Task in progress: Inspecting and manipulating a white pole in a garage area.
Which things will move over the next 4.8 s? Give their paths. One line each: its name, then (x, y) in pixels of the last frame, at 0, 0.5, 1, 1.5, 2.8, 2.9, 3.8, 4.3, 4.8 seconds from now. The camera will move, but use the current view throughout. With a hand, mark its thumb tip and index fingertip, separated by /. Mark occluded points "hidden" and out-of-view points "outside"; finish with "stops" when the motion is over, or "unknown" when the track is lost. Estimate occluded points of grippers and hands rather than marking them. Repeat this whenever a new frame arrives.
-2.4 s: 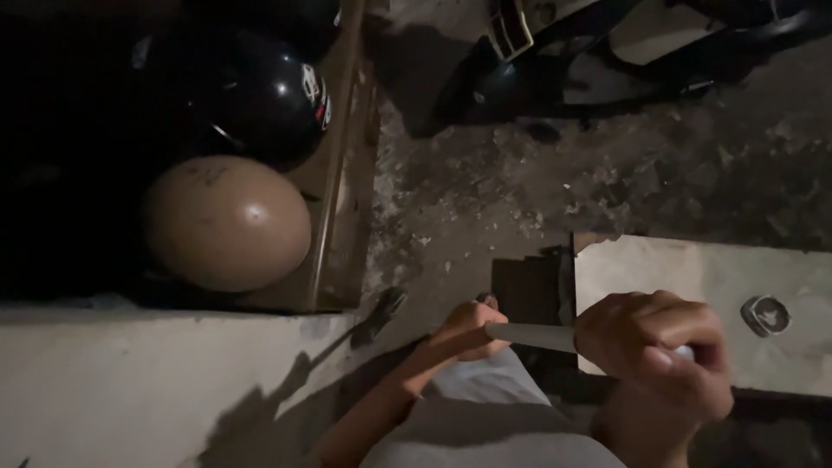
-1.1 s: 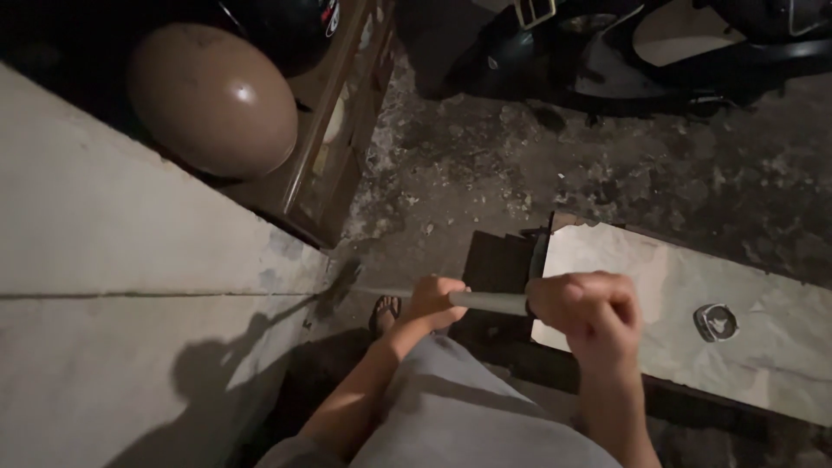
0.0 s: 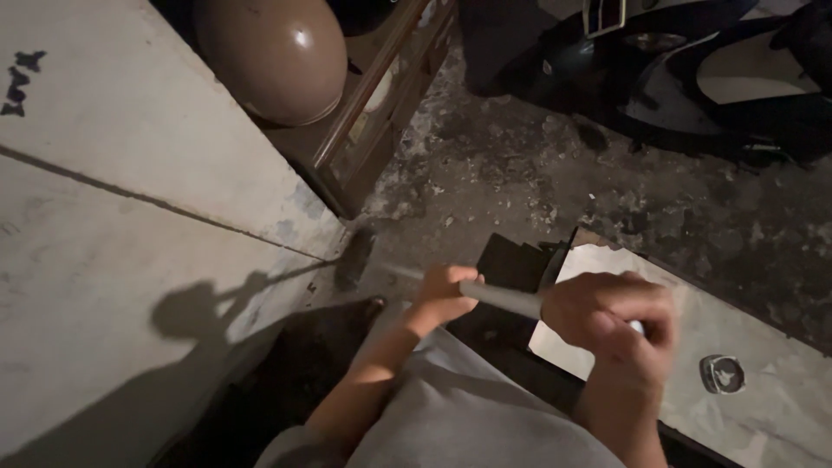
broom with white pole: (472, 290) (449, 291) (484, 282) (468, 353) outside outside outside outside outside
left hand: (480, 284)/(476, 292) (454, 288)/(451, 293) (496, 276)/(498, 274) (476, 345)/(471, 346) outside outside outside outside outside
right hand: (598, 318)/(606, 340) (555, 274)/(565, 304) (631, 357)/(630, 379) (556, 457)/(564, 462) outside outside outside outside outside

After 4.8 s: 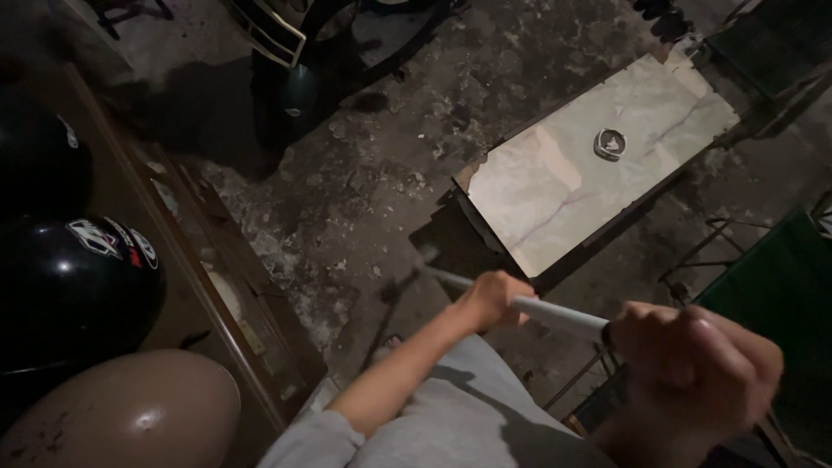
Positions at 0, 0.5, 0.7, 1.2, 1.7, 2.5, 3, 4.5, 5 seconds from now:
broom with white pole: (523, 304) (480, 271) (489, 280) (456, 293) (415, 261) (417, 202) (428, 191) (365, 170) (359, 178)
left hand: (529, 308)/(528, 303) (490, 266)/(482, 269) (499, 269)/(486, 277) (474, 278)/(455, 292) (439, 245)/(425, 258) (442, 203)/(438, 207) (453, 195)/(447, 204) (397, 182)/(395, 183) (392, 184)/(389, 188)
right hand: (708, 321)/(688, 375) (559, 289)/(560, 330) (639, 327)/(631, 371) (608, 283)/(611, 337) (499, 226)/(521, 274) (494, 141)/(524, 182) (560, 99)/(564, 157) (443, 107)/(472, 156) (376, 135)/(414, 173)

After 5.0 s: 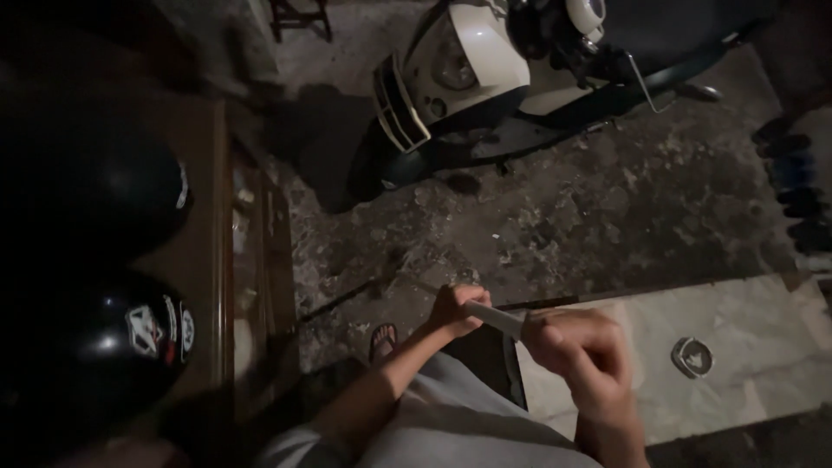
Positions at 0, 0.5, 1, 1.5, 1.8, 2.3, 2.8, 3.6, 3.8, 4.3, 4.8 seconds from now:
broom with white pole: (476, 309) (472, 307) (501, 307) (502, 316) (540, 320) (568, 329) (572, 325) (575, 320) (572, 307) (568, 313) (582, 296)
left hand: (487, 302)/(482, 304) (484, 303)/(477, 310) (511, 304)/(507, 309) (509, 317)/(497, 317) (543, 317)/(531, 322) (562, 335)/(552, 335) (570, 331)/(564, 332) (569, 326)/(557, 331) (571, 314)/(563, 315) (563, 314)/(552, 320) (581, 295)/(567, 302)
right hand: (555, 330)/(575, 367) (611, 313)/(605, 341) (613, 342)/(631, 383) (633, 315)/(641, 365) (698, 357)/(693, 413) (748, 337)/(734, 392) (780, 330)/(763, 393) (784, 314)/(772, 381) (728, 311)/(717, 353) (789, 300)/(779, 364) (791, 326)/(777, 383)

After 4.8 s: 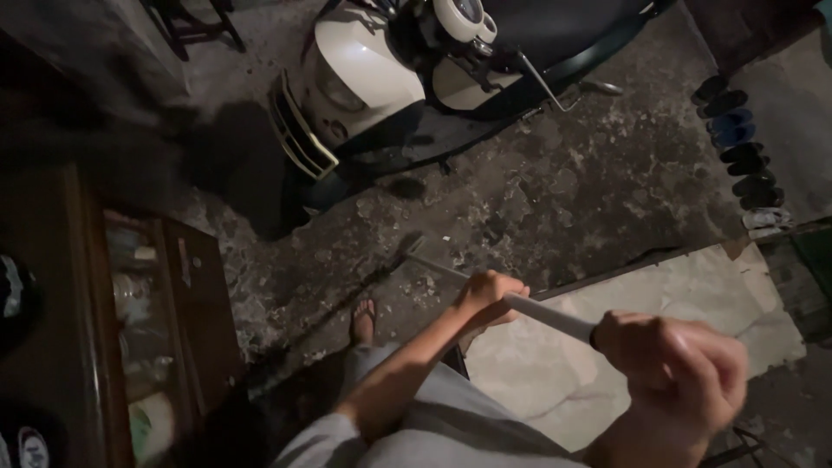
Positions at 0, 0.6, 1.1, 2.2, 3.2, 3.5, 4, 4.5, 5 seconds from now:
broom with white pole: (515, 302) (448, 296) (443, 282) (479, 309) (572, 323) (576, 350) (623, 342) (571, 326) (554, 349)
left hand: (524, 292)/(512, 299) (457, 295)/(453, 293) (454, 282)/(451, 286) (493, 308)/(482, 314) (572, 329)/(561, 327) (567, 350)/(566, 351) (608, 345)/(606, 346) (565, 316)/(549, 320) (549, 335)/(540, 337)
right hand: (681, 336)/(675, 389) (560, 289)/(567, 336) (561, 299)/(558, 346) (591, 342)/(587, 390) (714, 392)/(709, 439) (813, 407)/(783, 447) (826, 432)/outside (696, 387)/(685, 421) (678, 443)/(679, 463)

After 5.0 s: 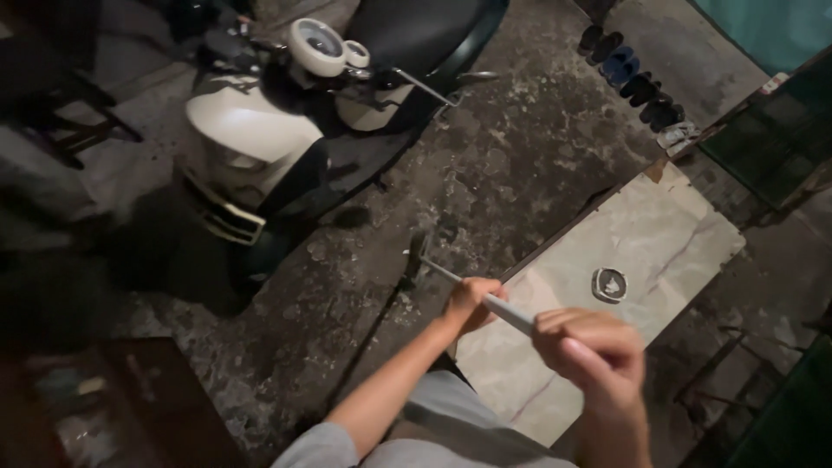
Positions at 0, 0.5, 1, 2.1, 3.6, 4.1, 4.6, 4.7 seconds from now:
broom with white pole: (493, 303) (391, 381) (336, 418) outside outside outside outside outside
left hand: (502, 296)/(494, 300) (422, 354)/(404, 368) (382, 371)/(369, 382) outside (419, 461)/(416, 458) outside (368, 465)/outside outside
right hand: (572, 348)/(589, 370) (531, 406)/(545, 441) outside outside outside outside outside outside

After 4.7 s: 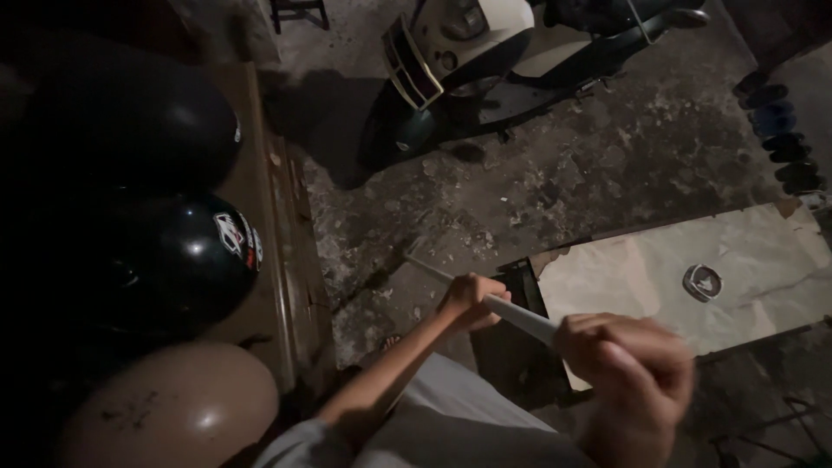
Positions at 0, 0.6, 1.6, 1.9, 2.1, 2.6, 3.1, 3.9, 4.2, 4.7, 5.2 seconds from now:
broom with white pole: (494, 303) (456, 286) (445, 295) (433, 299) (436, 295) (459, 293) (524, 249) (542, 217) (536, 223) (534, 207) (523, 205)
left hand: (506, 295)/(489, 303) (465, 290)/(465, 288) (463, 292)/(456, 299) (450, 289)/(442, 300) (453, 283)/(441, 293) (466, 295)/(462, 299) (523, 243)/(508, 254) (544, 224)/(531, 232) (537, 233)/(521, 245) (535, 215)/(526, 219) (518, 217)/(508, 223)
right hand: (603, 347)/(619, 388) (527, 281)/(544, 326) (524, 319)/(547, 351) (512, 300)/(538, 335) (488, 309)/(508, 333) (562, 282)/(568, 306) (583, 262)/(614, 282) (619, 198)/(642, 225) (680, 183)/(685, 223) (617, 170)/(632, 209) (645, 135)/(646, 176)

